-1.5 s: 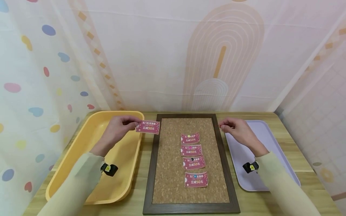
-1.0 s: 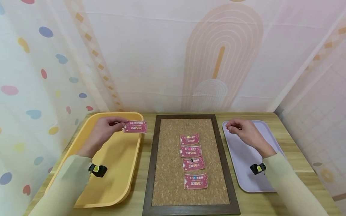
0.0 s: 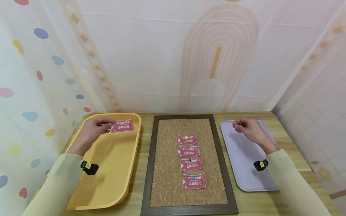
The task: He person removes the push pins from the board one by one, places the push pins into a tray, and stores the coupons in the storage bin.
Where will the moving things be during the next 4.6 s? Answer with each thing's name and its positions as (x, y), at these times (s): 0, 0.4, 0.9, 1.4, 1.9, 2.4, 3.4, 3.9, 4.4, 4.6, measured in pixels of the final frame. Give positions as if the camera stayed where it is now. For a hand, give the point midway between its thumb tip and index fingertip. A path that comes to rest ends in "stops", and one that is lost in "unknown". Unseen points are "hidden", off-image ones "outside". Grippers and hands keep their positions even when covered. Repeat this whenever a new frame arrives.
pink coupon: (122, 126) (118, 127) (116, 130) (117, 133) stops
left hand: (106, 123) (102, 124) (102, 127) (103, 129) (104, 133) (104, 133) (123, 114) (136, 118) (149, 123) (154, 125)
right hand: (225, 126) (228, 128) (229, 128) (226, 129) (225, 130) (224, 130) (222, 127) (213, 126) (205, 127) (202, 128)

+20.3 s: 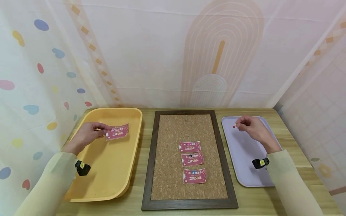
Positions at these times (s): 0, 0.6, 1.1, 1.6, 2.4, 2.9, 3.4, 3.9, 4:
pink coupon: (117, 133) (118, 137) stops
left hand: (102, 131) (104, 134) (102, 136) (102, 137) (107, 127) (121, 124) (137, 127) (152, 131) (154, 131)
right hand: (228, 125) (230, 127) (231, 129) (229, 130) (228, 128) (221, 127) (215, 127) (208, 129) (207, 130)

